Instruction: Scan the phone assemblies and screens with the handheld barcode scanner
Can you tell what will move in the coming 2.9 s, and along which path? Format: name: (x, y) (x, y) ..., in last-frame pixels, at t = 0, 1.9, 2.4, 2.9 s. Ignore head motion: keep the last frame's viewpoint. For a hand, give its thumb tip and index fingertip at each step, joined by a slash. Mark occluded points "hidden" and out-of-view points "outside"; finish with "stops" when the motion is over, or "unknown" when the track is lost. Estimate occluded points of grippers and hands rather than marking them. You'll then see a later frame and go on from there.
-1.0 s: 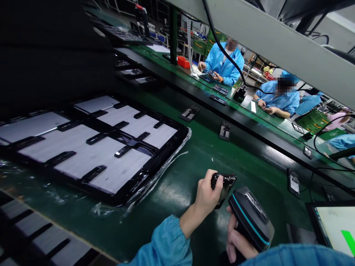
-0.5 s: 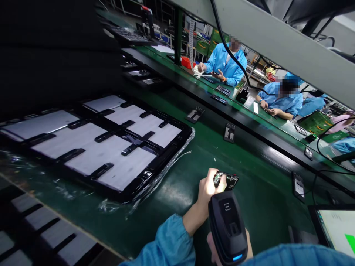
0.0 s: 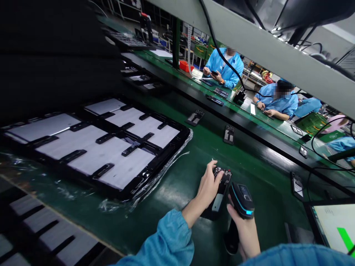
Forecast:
black handheld barcode scanner: (241, 207) (225, 191) (239, 198) (235, 207)
black phone assembly: (219, 194) (207, 209) stops
left hand: (220, 171)/(217, 163) (191, 169)/(194, 162) unknown
right hand: (227, 205)/(232, 194) (222, 193)/(219, 188) (229, 202)/(229, 190) (229, 214)/(224, 206)

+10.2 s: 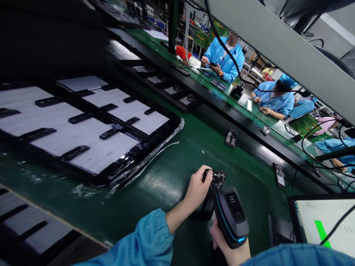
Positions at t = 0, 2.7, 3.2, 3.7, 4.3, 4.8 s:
black phone assembly: (210, 194) (220, 195) (220, 193) (216, 199) (203, 203) (203, 202)
left hand: (211, 171)/(212, 175) (218, 191)/(217, 182) (215, 187)/(216, 177) (218, 178)/(217, 161) (220, 181)/(220, 165) (221, 181)/(220, 165)

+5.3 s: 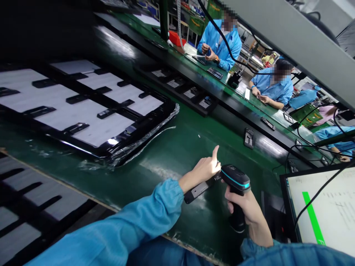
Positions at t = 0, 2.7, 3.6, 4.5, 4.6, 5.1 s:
black handheld barcode scanner: (236, 185) hidden (234, 186) (225, 184) (233, 185) (231, 186)
black phone assembly: (202, 187) (216, 163) (215, 192) (226, 197) stops
small pale label sheet: hidden hidden hidden hidden (199, 132) (213, 154)
left hand: (218, 163)/(217, 145) (219, 162)/(215, 148) (223, 171)/(218, 162) unknown

